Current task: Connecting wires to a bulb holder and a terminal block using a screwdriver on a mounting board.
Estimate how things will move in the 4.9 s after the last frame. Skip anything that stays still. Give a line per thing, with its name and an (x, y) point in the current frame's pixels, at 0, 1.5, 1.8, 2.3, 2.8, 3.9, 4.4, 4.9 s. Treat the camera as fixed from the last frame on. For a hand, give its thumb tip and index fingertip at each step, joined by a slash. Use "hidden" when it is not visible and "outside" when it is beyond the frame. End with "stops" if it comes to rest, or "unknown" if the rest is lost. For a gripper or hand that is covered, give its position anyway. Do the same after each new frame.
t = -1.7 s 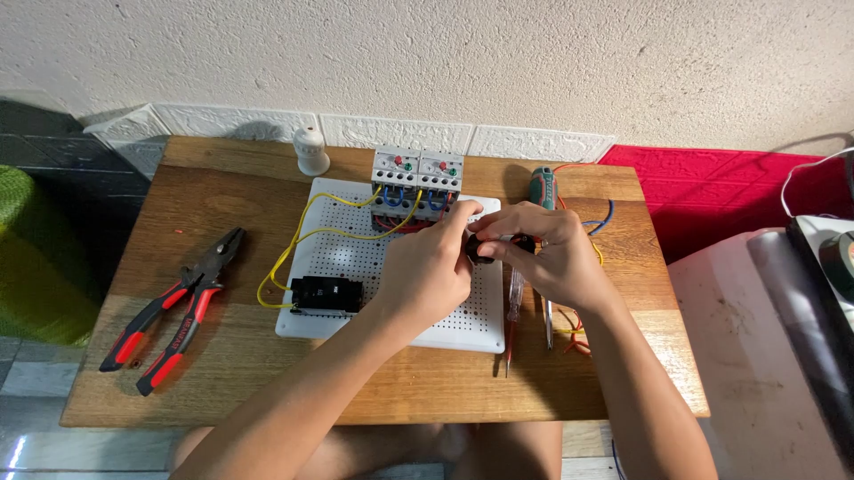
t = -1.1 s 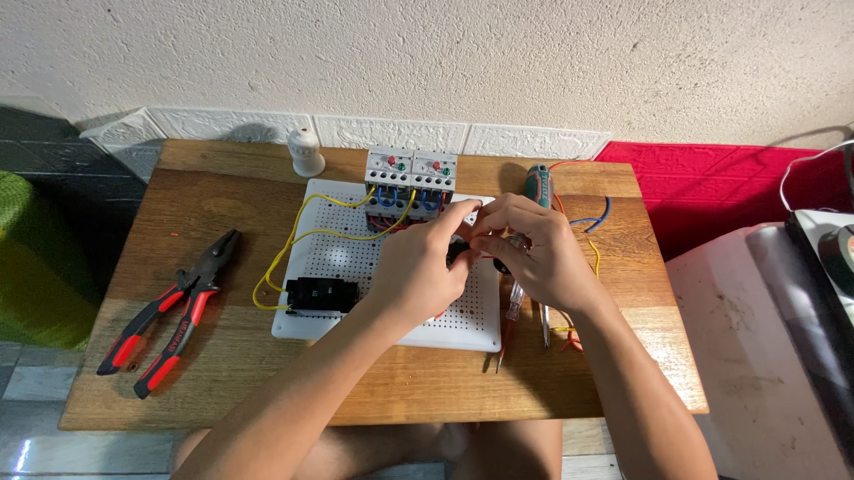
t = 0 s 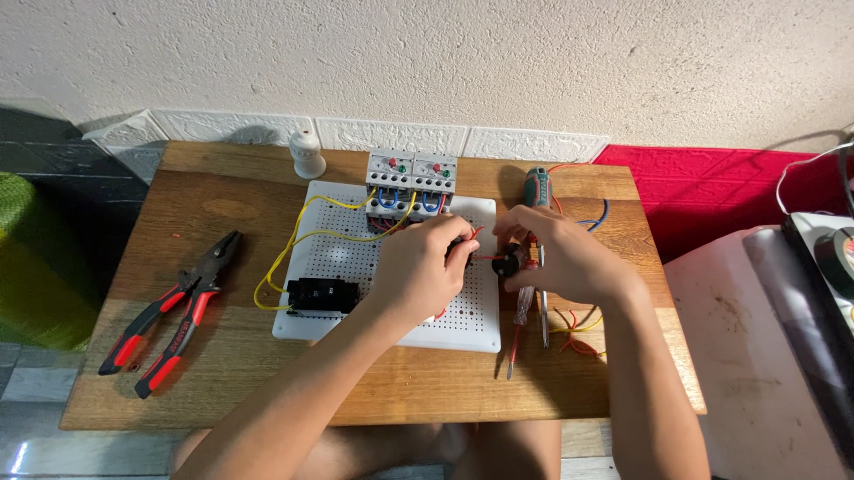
black round bulb holder: (507, 263) (500, 230) (497, 223) (477, 226) (475, 242) (485, 249) (484, 251) (483, 256)
large green-handled screwdriver: (539, 247) (539, 247) (539, 247) (539, 247) (539, 247) (541, 243) (585, 230) (569, 115)
short red wire: (474, 235) (473, 233) (469, 233) (463, 242) (469, 261) stops
left hand: (467, 242)/(469, 246) (471, 236)/(475, 232) (463, 236)/(469, 235) (466, 239)/(462, 248) (465, 251)/(457, 270) (471, 265)/(463, 275) stops
right hand: (503, 288)/(498, 234) (494, 245)/(495, 207) (495, 234)/(494, 205) (484, 228)/(471, 211) (476, 256)/(475, 221) (524, 214)/(550, 191) (580, 184)/(591, 148) (565, 105)/outside

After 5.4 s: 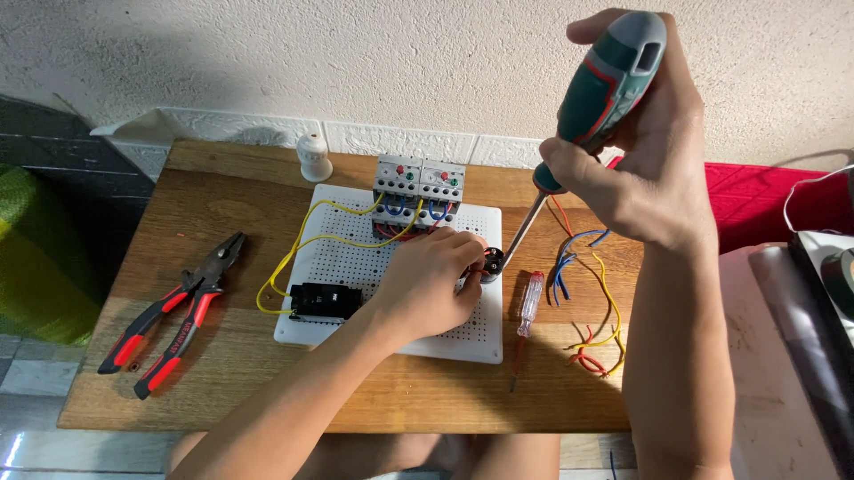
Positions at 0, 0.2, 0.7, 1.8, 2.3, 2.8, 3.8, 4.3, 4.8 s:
large green-handled screwdriver: (567, 147) (573, 146) (573, 146) (580, 148) (583, 162) (591, 171) (583, 155) (585, 153) (586, 148)
left hand: (471, 275)/(469, 275) (471, 275)/(471, 275) (472, 275)/(471, 276) (470, 273)/(470, 276) (472, 274)/(468, 278) (479, 268)/(486, 273) (477, 269)/(485, 270) (478, 269)/(487, 267) (477, 269)/(490, 265)
right hand: (553, 146)/(576, 43) (555, 145)/(587, 41) (553, 140)/(589, 50) (551, 144)/(599, 66) (549, 171)/(590, 79) (568, 182)/(605, 88) (574, 158)/(619, 15) (574, 150)/(625, 12) (580, 146)/(630, 10)

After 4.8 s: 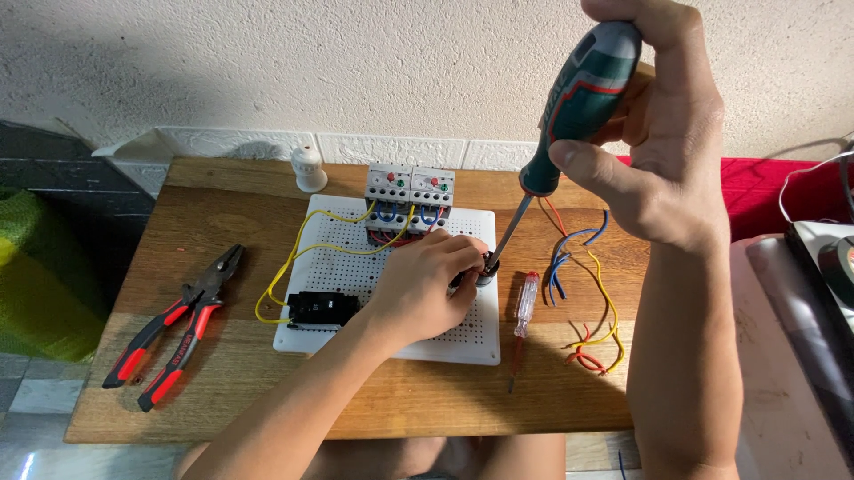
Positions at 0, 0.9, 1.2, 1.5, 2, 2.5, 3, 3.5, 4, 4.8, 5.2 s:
large green-handled screwdriver: (552, 149) (550, 152) (549, 155) (556, 161) (553, 175) (568, 180) (565, 180) (562, 183) (555, 193) (565, 200) (568, 203)
right hand: (555, 147)/(594, 15) (552, 152)/(591, 21) (550, 159)/(589, 20) (588, 124)/(605, 34) (596, 143)/(635, 13) (620, 106)/(631, 54) (603, 148)/(653, 65) (594, 165)/(638, 71) (610, 181)/(628, 75) (610, 193)/(638, 109) (650, 171)/(641, 118)

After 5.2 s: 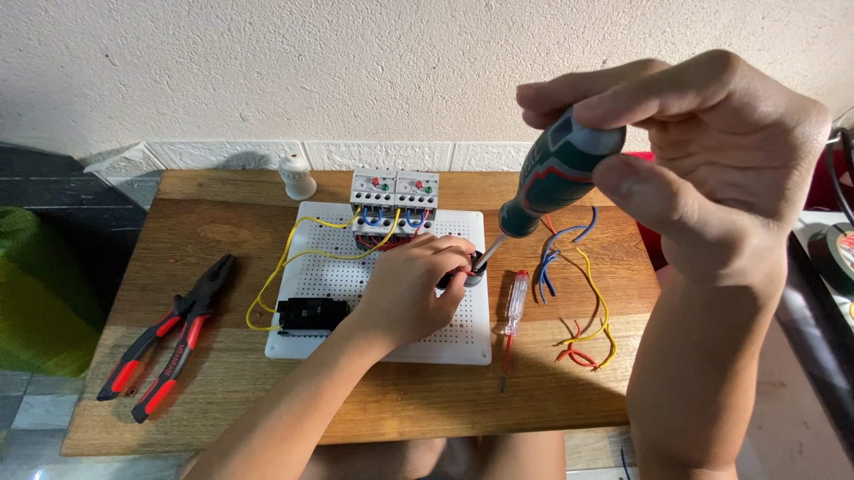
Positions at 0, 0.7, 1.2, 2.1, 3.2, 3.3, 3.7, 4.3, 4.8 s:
large green-handled screwdriver: (534, 200) (499, 210) (462, 244) (499, 209) (505, 208) (505, 212) (514, 218) (593, 175) (522, 252)
right hand: (609, 166)/(600, 114) (634, 148)/(609, 107) (601, 119)/(619, 69) (642, 114)/(611, 53) (597, 132)/(625, 75) (584, 139)/(618, 80) (619, 131)/(607, 68) (621, 79)/(650, 43) (533, 158)/(549, 141)

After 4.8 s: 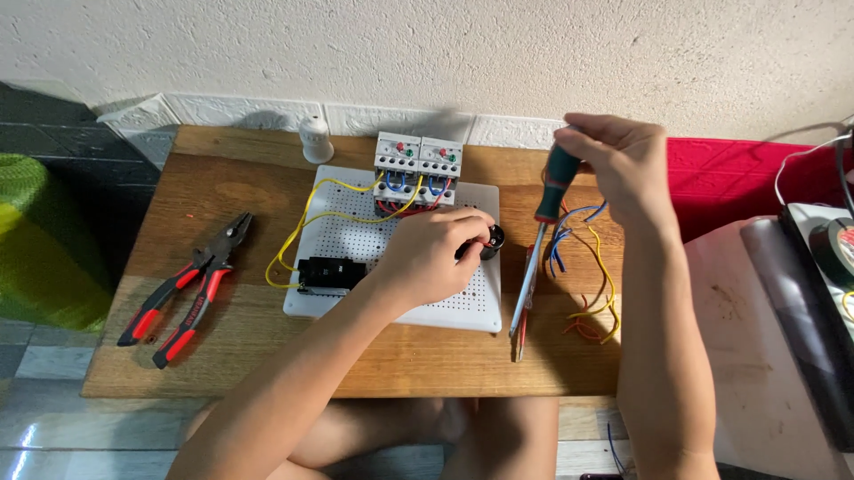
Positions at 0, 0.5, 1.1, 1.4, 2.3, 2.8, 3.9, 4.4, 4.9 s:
black round bulb holder: (492, 240) (491, 242) (487, 247) (487, 247) (487, 247) (487, 247) (482, 242) (494, 210) (497, 214)
large green-handled screwdriver: (544, 221) (513, 250) (508, 252) (511, 259) stops
short red wire: (482, 243) (482, 244) (481, 236) (483, 234) (481, 227) stops
left hand: (474, 243)/(478, 250) (474, 242)/(477, 252) (475, 232)/(477, 245) (473, 228)/(476, 241) (466, 227)/(476, 231) (471, 226)/(475, 231) stops
right hand: (554, 133)/(570, 117) (512, 169)/(519, 160) (496, 187)/(511, 173) (507, 188)/(511, 169) (493, 230)/(485, 227) (485, 232)/(487, 228) (478, 272)/(483, 226) (494, 234)/(485, 195) (493, 232)/(479, 198)

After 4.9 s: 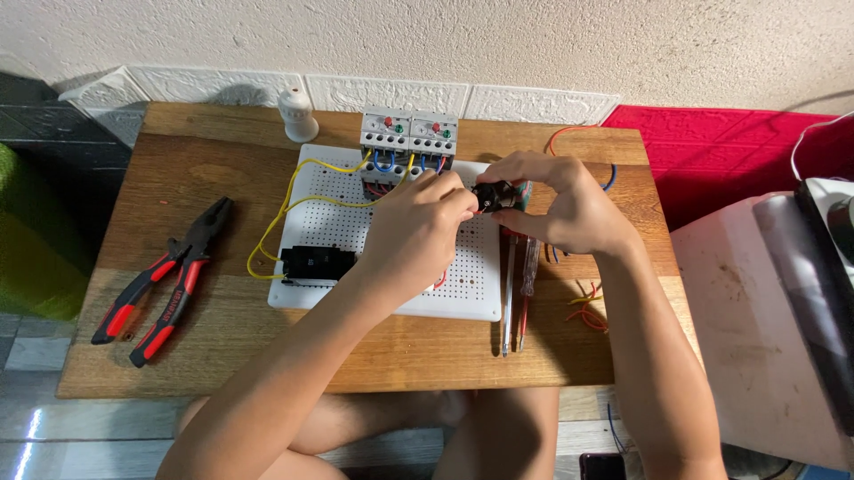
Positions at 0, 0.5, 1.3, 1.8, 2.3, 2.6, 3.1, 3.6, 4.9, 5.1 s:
black round bulb holder: (496, 197) (495, 199) (491, 200) (491, 200) (489, 200) (481, 207) stops
short red wire: (476, 212) (475, 214) (472, 214) (473, 214) (476, 213) (470, 211) (442, 274) (441, 273) (466, 227) (467, 227)
left hand: (466, 204)/(466, 214) (468, 205)/(464, 216) (460, 208)/(463, 216) (460, 209)/(464, 214) (465, 206)/(468, 214) (466, 207)/(465, 210) (460, 214)/(479, 182) (461, 215)/(480, 176) (480, 227)/(488, 192) (479, 228)/(489, 191)
right hand: (491, 218)/(477, 180) (492, 218)/(475, 183) (488, 221)/(474, 185) (486, 223)/(476, 184) (481, 227)/(482, 186) (473, 235)/(474, 190) (461, 244)/(470, 202) (460, 246)/(468, 203) (476, 236)/(471, 181) (479, 236)/(472, 182)

